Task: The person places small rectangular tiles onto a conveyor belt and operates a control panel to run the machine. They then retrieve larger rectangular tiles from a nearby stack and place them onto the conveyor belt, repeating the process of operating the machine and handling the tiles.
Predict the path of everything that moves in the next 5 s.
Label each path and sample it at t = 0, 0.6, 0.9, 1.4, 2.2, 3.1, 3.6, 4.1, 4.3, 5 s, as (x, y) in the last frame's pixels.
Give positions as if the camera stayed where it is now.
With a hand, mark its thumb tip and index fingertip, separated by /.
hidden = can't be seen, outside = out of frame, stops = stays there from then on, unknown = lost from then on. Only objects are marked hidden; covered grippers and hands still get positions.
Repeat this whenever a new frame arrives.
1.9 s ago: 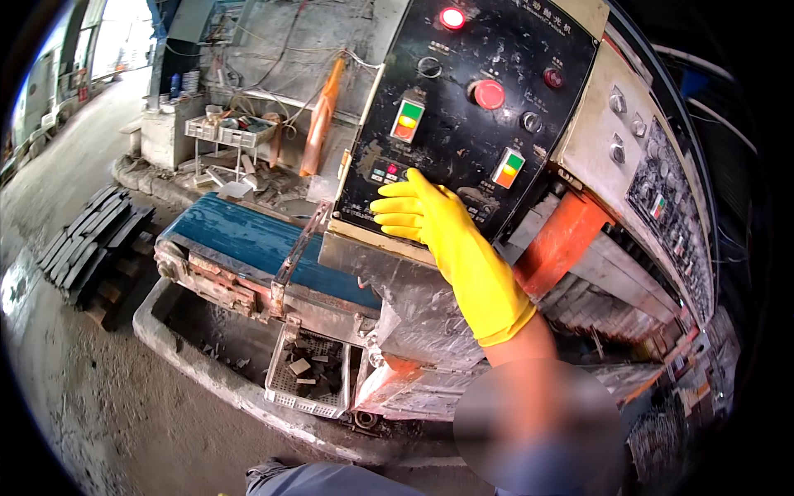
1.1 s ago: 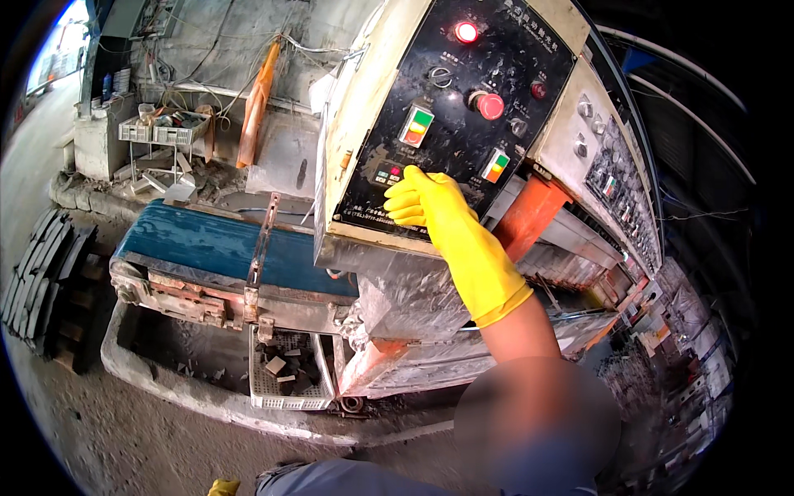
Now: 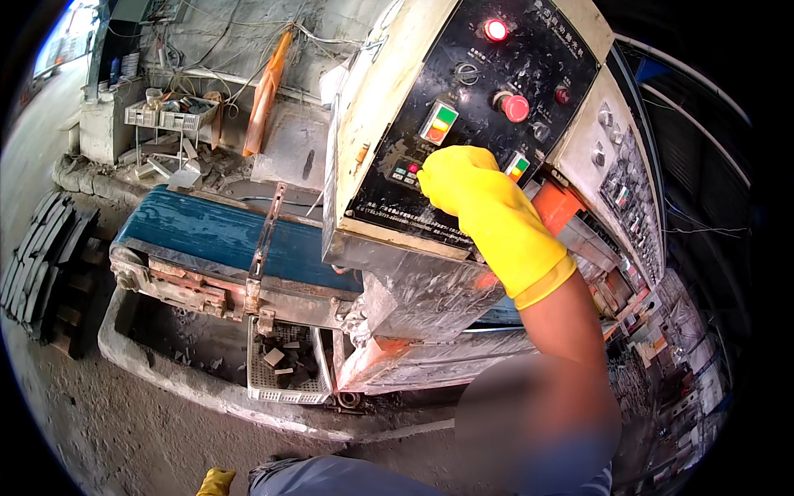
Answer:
left hand: (235, 472)/(227, 475) (239, 471)/(232, 473) (252, 460)/(246, 461) (309, 467)/(298, 464) (521, 340)/(510, 331) (518, 311)/(510, 308) (519, 324)/(510, 319) (523, 327)/(514, 324) (525, 330)/(516, 327) (529, 352)/(526, 344)
right hand: (432, 182)/(447, 190) (435, 193)/(439, 193) (418, 320)/(429, 322) outside (529, 441)/(525, 442) (555, 306)/(554, 302) (558, 313)/(556, 312) (557, 317)/(557, 317) (557, 320)/(556, 319) (511, 322)/(510, 315)

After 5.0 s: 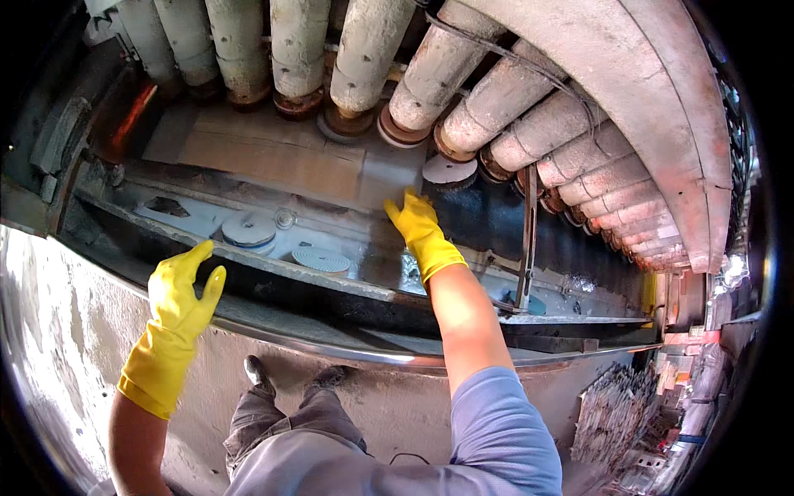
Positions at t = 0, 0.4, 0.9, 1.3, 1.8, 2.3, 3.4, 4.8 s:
round grey polishing disc: (449, 171) (454, 166) (450, 233) (434, 224) stops
left hand: (218, 272)/(206, 245) (212, 294)/(203, 266) (215, 313)/(204, 287) (218, 308)/(202, 282) (217, 285)/(205, 256) (218, 255)/(203, 232) (246, 225)/(237, 205) (196, 193)/(213, 169)
right hand: (390, 204)/(413, 191) (455, 154)/(478, 163) (472, 220)/(469, 214) (445, 239)/(460, 219) (400, 214)/(404, 185) (394, 210)/(397, 181) (442, 239)/(451, 240) (417, 229)/(433, 250)

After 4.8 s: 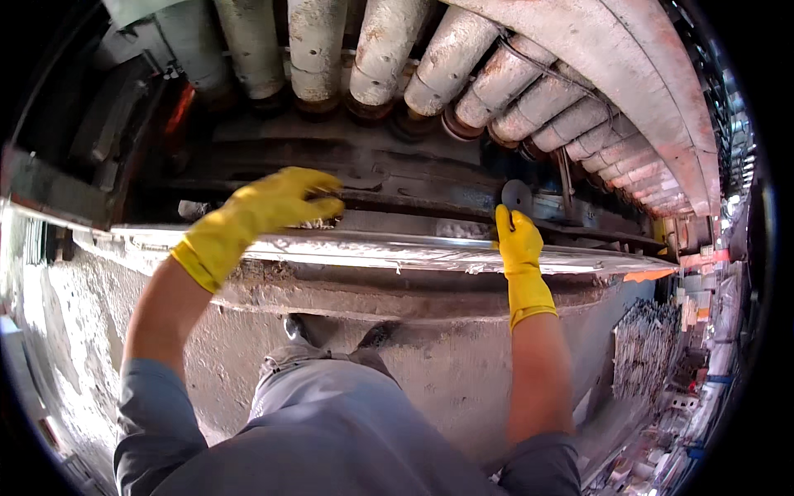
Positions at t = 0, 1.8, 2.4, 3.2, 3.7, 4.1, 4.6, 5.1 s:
left hand: (338, 208)/(332, 181) (261, 149)/(230, 128) (263, 148)/(236, 125) (254, 164)/(242, 142) (254, 174)/(246, 151) (295, 231)/(297, 205) (279, 288)/(270, 266) (266, 267)/(251, 244)
right hand: (500, 209)/(509, 222) (512, 263)/(507, 267) (509, 263)/(505, 268) (506, 258)/(504, 267) (506, 256)/(504, 267) (506, 255)/(508, 260) (491, 241)/(497, 252) (485, 226)/(488, 239)

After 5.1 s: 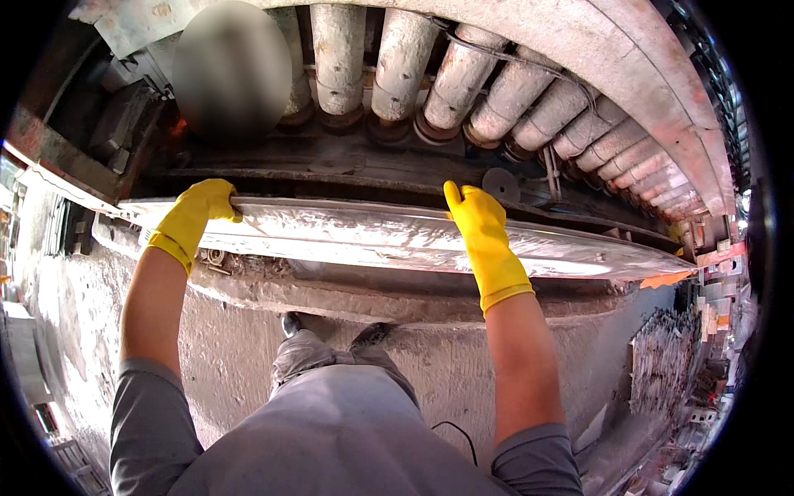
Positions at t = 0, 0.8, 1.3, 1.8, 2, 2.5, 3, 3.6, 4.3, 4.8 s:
left hand: (236, 220)/(228, 202) (238, 189)/(226, 184) (226, 234)/(216, 221) (223, 248)/(214, 233) (225, 262)/(215, 247) (226, 295)/(216, 280) (231, 307)/(220, 294) (229, 304)/(217, 288) (223, 253)/(213, 238) (227, 231)/(216, 219)
right hand: (448, 183)/(458, 203) (440, 196)/(449, 179) (413, 180)/(428, 151) (409, 183)/(421, 155) (409, 190)/(421, 161) (410, 211)/(422, 182) (410, 214)/(422, 187) (456, 208)/(476, 190) (452, 185)/(462, 167) (449, 207)/(453, 185)

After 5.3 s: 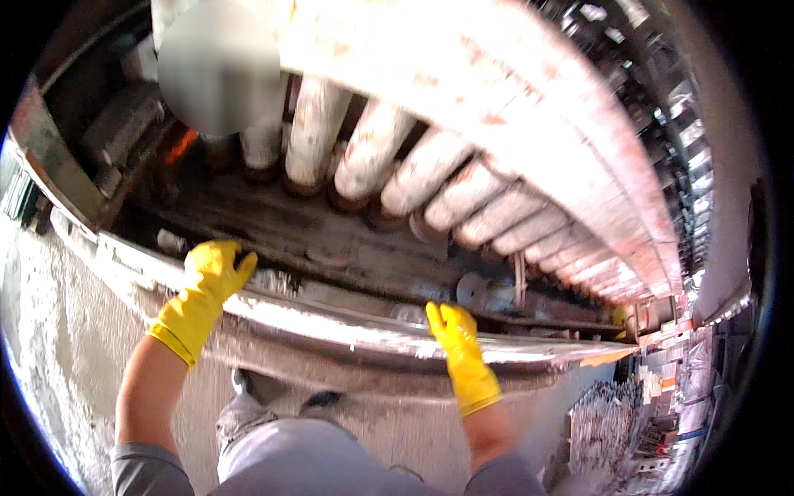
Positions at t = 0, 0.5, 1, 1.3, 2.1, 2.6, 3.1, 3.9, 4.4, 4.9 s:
left hand: (254, 257)/(235, 251) (266, 227)/(248, 229) (257, 246)/(242, 244) (262, 267)/(243, 266) (257, 180)/(252, 161) stops
right hand: (428, 310)/(438, 316) (419, 270)/(425, 281) (415, 278)/(424, 280) (418, 292)/(431, 306) (426, 296)/(434, 309) (431, 300)/(433, 304) stops

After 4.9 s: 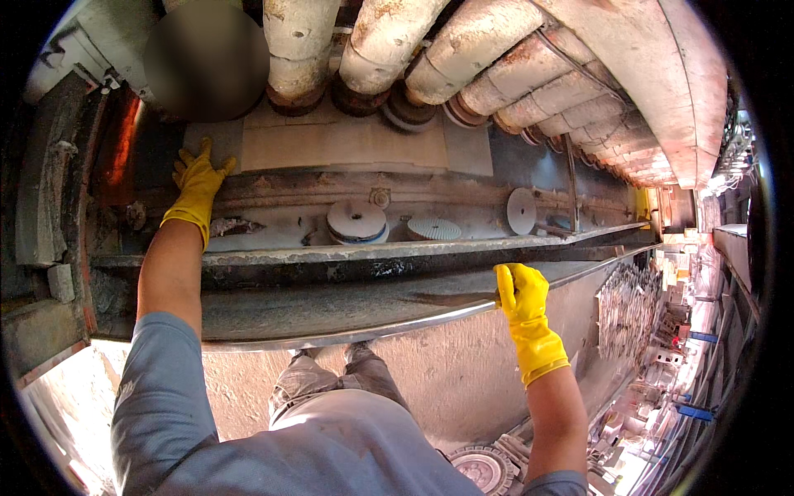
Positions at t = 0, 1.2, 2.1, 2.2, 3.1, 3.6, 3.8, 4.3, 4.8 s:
left hand: (232, 164)/(205, 138) (307, 315)/(280, 268) (262, 251)/(223, 242) (264, 255)/(226, 242) (363, 194)/(360, 161) (367, 183)/(372, 141) (367, 183)/(371, 142) (393, 182)/(396, 138) (394, 178)/(396, 141)
right hand: (500, 271)/(501, 272) (487, 245)/(497, 253) (540, 246)/(541, 240) (535, 243)/(538, 236) (538, 267)/(541, 272) (538, 274)/(538, 277) stops

